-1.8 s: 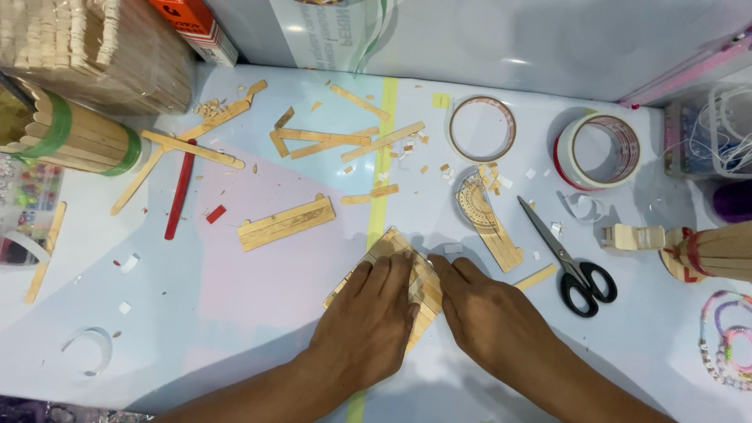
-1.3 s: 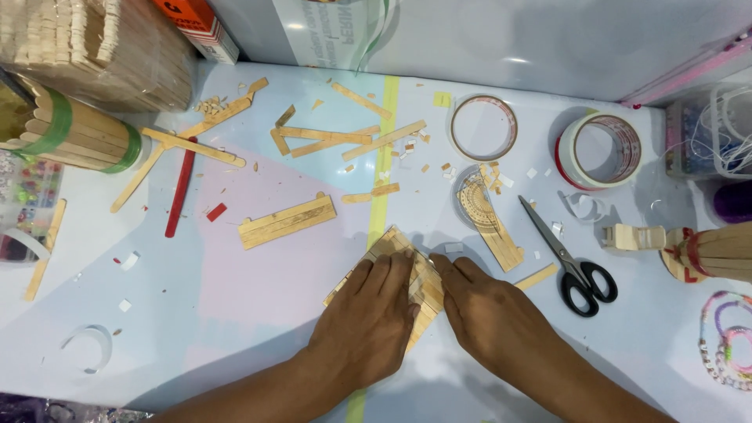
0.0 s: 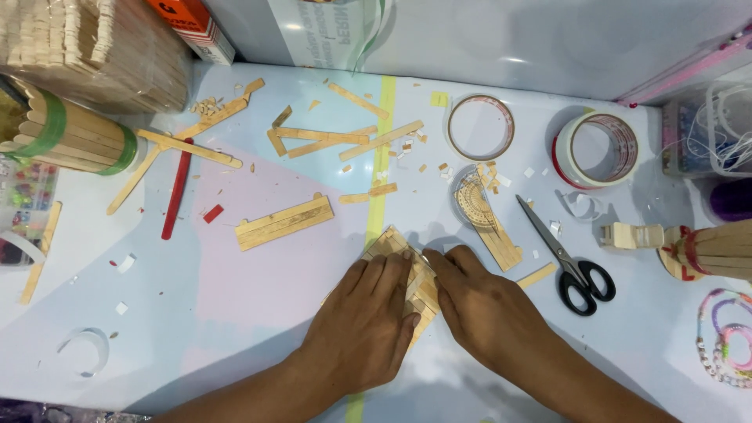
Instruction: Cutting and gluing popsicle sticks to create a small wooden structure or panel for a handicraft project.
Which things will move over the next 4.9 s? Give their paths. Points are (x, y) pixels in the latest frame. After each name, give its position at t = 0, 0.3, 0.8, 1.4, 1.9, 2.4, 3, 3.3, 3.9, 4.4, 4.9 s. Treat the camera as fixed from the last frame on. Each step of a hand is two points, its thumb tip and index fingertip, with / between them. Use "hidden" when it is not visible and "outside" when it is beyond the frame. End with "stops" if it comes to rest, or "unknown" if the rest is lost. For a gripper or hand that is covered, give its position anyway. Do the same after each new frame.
popsicle stick panel: (384, 291) (386, 291) (407, 282) (409, 280) (410, 281) (411, 281) (406, 282) (357, 288) (311, 289) (327, 277) (327, 280)
metal craft knife: (428, 262) (432, 261) (453, 264) (455, 263) (454, 260) (454, 261) (455, 270) (417, 264) (378, 251) (373, 250) (372, 250)
left hand: (417, 313)/(411, 262) (422, 311)/(415, 253) (445, 310)/(439, 250) (444, 308)/(439, 251) (442, 308)/(439, 251) (443, 308)/(441, 250) (442, 311)/(434, 247) (394, 312)/(372, 251) (347, 309)/(323, 247) (362, 295)/(339, 238) (360, 296)/(339, 236)
right hand: (439, 285)/(426, 252) (444, 287)/(433, 252) (464, 291)/(460, 250) (465, 292)/(461, 253) (466, 296)/(461, 255) (464, 298)/(461, 256) (465, 293)/(458, 259) (422, 284)/(413, 249) (390, 270)/(377, 238) (383, 266)/(372, 237) (381, 264)/(372, 236)

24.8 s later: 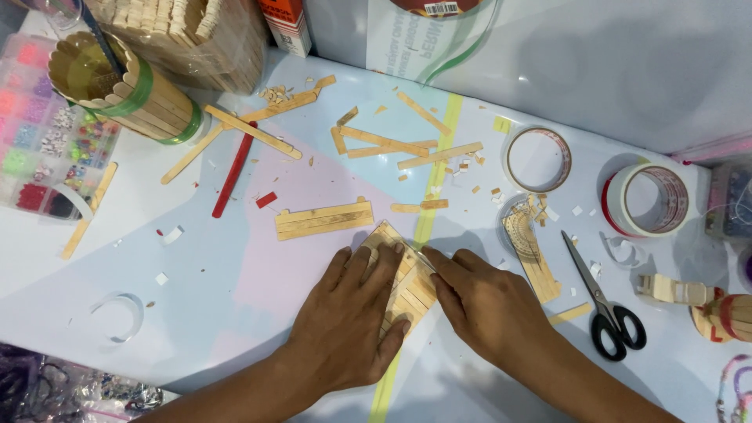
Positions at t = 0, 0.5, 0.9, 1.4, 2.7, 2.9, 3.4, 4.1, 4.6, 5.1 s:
metal craft knife: (427, 261) (421, 257) (428, 261) (420, 256) (433, 257) (429, 261) (423, 258) (447, 251) (459, 270) (463, 257)
left hand: (410, 322)/(396, 249) (410, 322)/(398, 248) (409, 321)/(398, 248) (409, 321)/(398, 250) (408, 321)/(398, 247) (410, 322)/(398, 248) (409, 322)/(397, 249) (395, 296)/(394, 246) (415, 246)/(407, 263) (379, 226)/(382, 239)
right hand: (438, 280)/(426, 248) (455, 286)/(430, 246) (439, 279)/(429, 246) (458, 284)/(428, 247) (445, 277)/(434, 243) (439, 277)/(429, 246) (435, 277)/(427, 246) (476, 259)/(438, 244) (471, 259)/(448, 254) (477, 261)/(461, 246)

